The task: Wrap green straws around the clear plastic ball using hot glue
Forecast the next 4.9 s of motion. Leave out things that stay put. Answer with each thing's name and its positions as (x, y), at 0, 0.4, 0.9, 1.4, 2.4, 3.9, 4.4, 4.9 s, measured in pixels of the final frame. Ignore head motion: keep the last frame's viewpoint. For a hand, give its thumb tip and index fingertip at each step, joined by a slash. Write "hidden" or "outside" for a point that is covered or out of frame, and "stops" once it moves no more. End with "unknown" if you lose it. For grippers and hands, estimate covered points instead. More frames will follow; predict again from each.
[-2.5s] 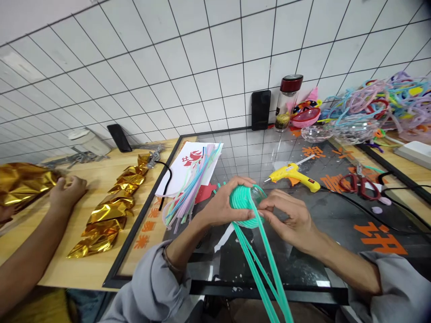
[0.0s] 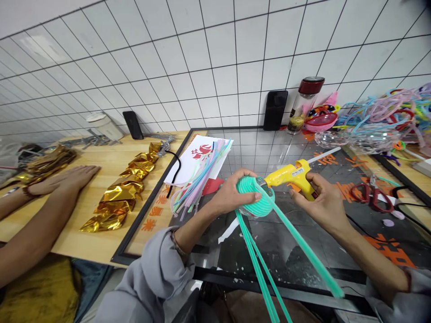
right hand: (289, 189)/(300, 183) (286, 189)/(294, 182) (287, 189)/(294, 183) (289, 189)/(298, 186) (293, 189)/(301, 185) (298, 190)/(301, 183) (298, 190)/(299, 183) (290, 188)/(294, 182)

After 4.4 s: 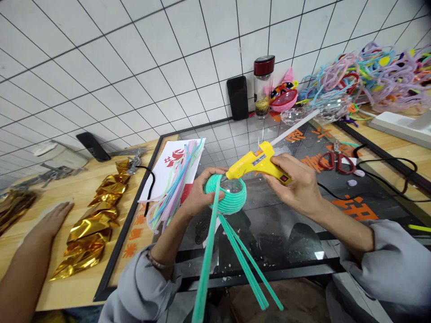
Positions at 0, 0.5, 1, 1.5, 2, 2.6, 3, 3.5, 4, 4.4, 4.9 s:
yellow hot glue gun: (257, 160) (258, 157) (274, 151) (273, 156) (267, 156) stops
left hand: (226, 195)/(223, 176) (226, 196)/(223, 176) (228, 197)/(225, 177) (230, 198)/(228, 177) (233, 199)/(230, 177) (233, 201)/(231, 178) (234, 202)/(232, 178) (234, 202)/(232, 179) (234, 199)/(231, 179) stops
right hand: (265, 175)/(264, 168) (261, 174)/(264, 167) (274, 161)/(280, 161) (272, 163)/(279, 152) (222, 230)/(218, 217) (245, 197)/(230, 198) (249, 192)/(229, 197) (250, 193)/(228, 198) (249, 194)/(230, 199) (249, 193)/(230, 202) (247, 195)/(229, 203)

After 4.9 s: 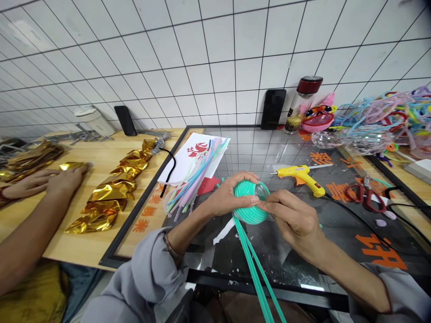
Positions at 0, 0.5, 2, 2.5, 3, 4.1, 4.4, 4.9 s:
right hand: (275, 205)/(256, 208) (275, 207)/(255, 211) (274, 208)/(258, 211) (271, 208)/(259, 211) (274, 201)/(257, 197) (262, 193)/(248, 195) (262, 193)/(248, 195) (266, 191)/(247, 190)

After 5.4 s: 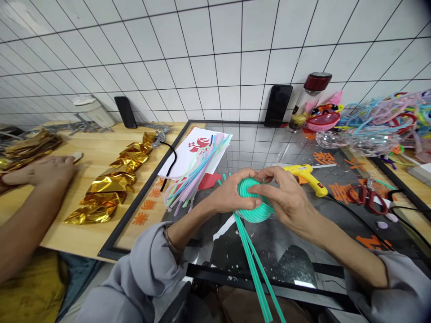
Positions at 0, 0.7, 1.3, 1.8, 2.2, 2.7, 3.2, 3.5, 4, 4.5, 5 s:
right hand: (267, 191)/(250, 192) (267, 190)/(251, 192) (284, 193)/(275, 202) unknown

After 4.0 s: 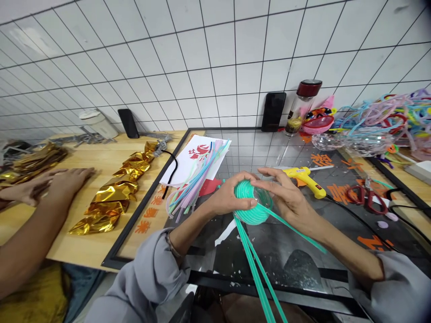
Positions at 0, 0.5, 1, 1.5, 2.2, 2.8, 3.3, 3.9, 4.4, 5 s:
right hand: (272, 193)/(250, 185) (268, 192)/(275, 197) (272, 195)/(266, 199) (272, 196)/(255, 188) (275, 197)/(257, 179) (272, 198)/(260, 177) (273, 200)/(262, 177) (276, 186)/(278, 180) (272, 185)/(273, 188) (275, 185)/(267, 185)

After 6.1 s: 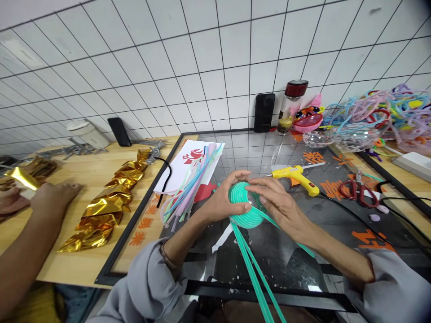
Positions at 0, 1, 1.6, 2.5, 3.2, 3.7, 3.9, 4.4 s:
left hand: (253, 209)/(250, 175) (252, 209)/(249, 176) (254, 210)/(248, 176) (259, 228)/(255, 181) (259, 225)/(254, 176) (257, 227)/(255, 176) (256, 233)/(255, 177) (253, 231)/(253, 179)
right hand: (261, 199)/(244, 190) (259, 206)/(244, 198) (250, 219)/(243, 198) (250, 212)/(246, 191) (252, 204)/(248, 184) (252, 203)/(250, 185) (252, 206)/(251, 187) (254, 207)/(250, 183)

